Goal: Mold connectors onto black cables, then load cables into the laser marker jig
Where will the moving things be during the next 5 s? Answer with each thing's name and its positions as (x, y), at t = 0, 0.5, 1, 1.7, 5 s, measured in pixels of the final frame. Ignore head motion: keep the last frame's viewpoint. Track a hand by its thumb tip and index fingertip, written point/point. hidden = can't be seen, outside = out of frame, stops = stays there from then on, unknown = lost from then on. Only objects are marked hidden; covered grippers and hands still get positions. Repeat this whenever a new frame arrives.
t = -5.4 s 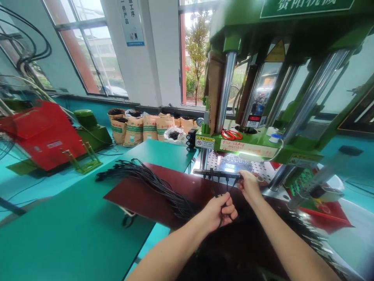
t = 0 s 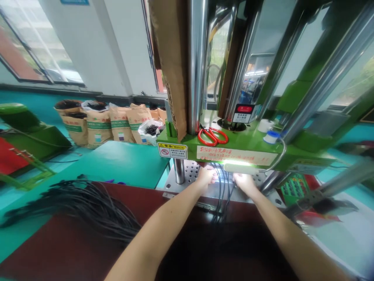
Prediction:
right hand: (235, 173)/(233, 180) (238, 173)/(235, 171) (232, 169)/(230, 167) (232, 170)/(229, 170) unknown

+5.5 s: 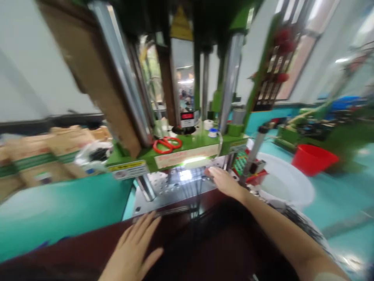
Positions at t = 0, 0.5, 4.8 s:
left hand: (155, 246)/(159, 220) (192, 178)/(187, 166) outside
right hand: (215, 177)/(207, 171) (196, 172)/(197, 171) (263, 236)/(263, 226)

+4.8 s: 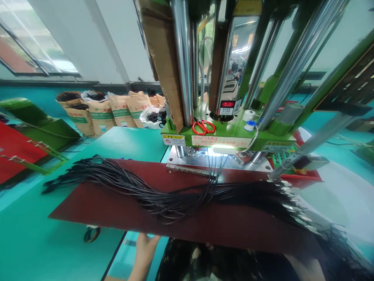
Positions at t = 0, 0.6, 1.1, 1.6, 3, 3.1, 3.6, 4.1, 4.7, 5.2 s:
small bunch of black cables with metal plugs: hidden hidden hidden hidden (261, 194) (274, 195) (281, 203) (284, 208) stops
left hand: (159, 228)/(154, 220) (159, 229)/(153, 218) (164, 275)/(166, 250) unknown
right hand: (283, 237)/(288, 229) (287, 254)/(287, 251) (224, 181)/(223, 178) (234, 175)/(232, 173) (280, 209)/(273, 200) (295, 207)/(288, 197) (307, 206)/(300, 198) (317, 208)/(320, 213) (326, 205)/(326, 206) (328, 209)/(330, 214)

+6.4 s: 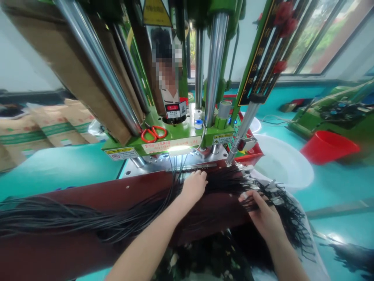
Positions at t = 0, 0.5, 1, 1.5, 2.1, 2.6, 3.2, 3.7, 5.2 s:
metal jig bar: (197, 167) (197, 167) (197, 167) (197, 167) (189, 168) (203, 173) (214, 181) stops
small bunch of black cables with metal plugs: (244, 203) (237, 204) (223, 210) (225, 212) (200, 197) (195, 200) (209, 199) (209, 200) (200, 195)
left hand: (206, 181)/(205, 180) (217, 209)/(218, 215) (229, 218)/(230, 224) (230, 201)/(236, 211) (205, 189)/(209, 195) (201, 193)/(202, 200) (222, 201)/(215, 208) (218, 199)/(215, 209) (202, 187)/(201, 195)
right hand: (255, 192)/(249, 193) (249, 185)/(242, 177) (217, 202)/(207, 195) (212, 191)/(200, 194) (205, 168)/(198, 165) (215, 180)/(211, 180) (223, 193)/(218, 186) (219, 197)/(216, 187) (223, 196)/(219, 187)

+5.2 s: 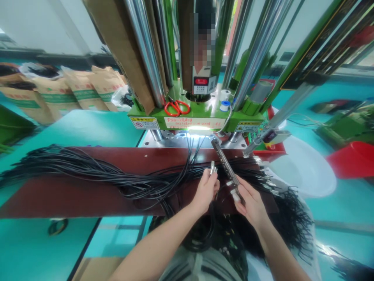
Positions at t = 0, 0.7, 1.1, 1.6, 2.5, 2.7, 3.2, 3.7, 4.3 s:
metal jig bar: (227, 167) (225, 167) (221, 167) (221, 173) (222, 171) (219, 175) (217, 176) (216, 183) (214, 188)
small bunch of black cables with metal plugs: (214, 178) (213, 179) (213, 178) (209, 179) (211, 186) (210, 190) (208, 192) (207, 200) (206, 206)
left hand: (218, 171)/(215, 178) (225, 175)/(221, 183) (222, 176)/(217, 183) (216, 174)/(213, 179) (204, 169)/(208, 181) (210, 173)/(211, 187) (206, 169)/(206, 187) (205, 173)/(194, 191) (203, 182)/(194, 199)
right hand: (237, 184)/(233, 175) (237, 186)/(231, 176) (232, 188)/(229, 177) (233, 187)/(228, 177) (236, 184)/(231, 176) (233, 188)/(228, 179) (232, 189)/(227, 181) (233, 194)/(224, 184) (233, 203)/(223, 188)

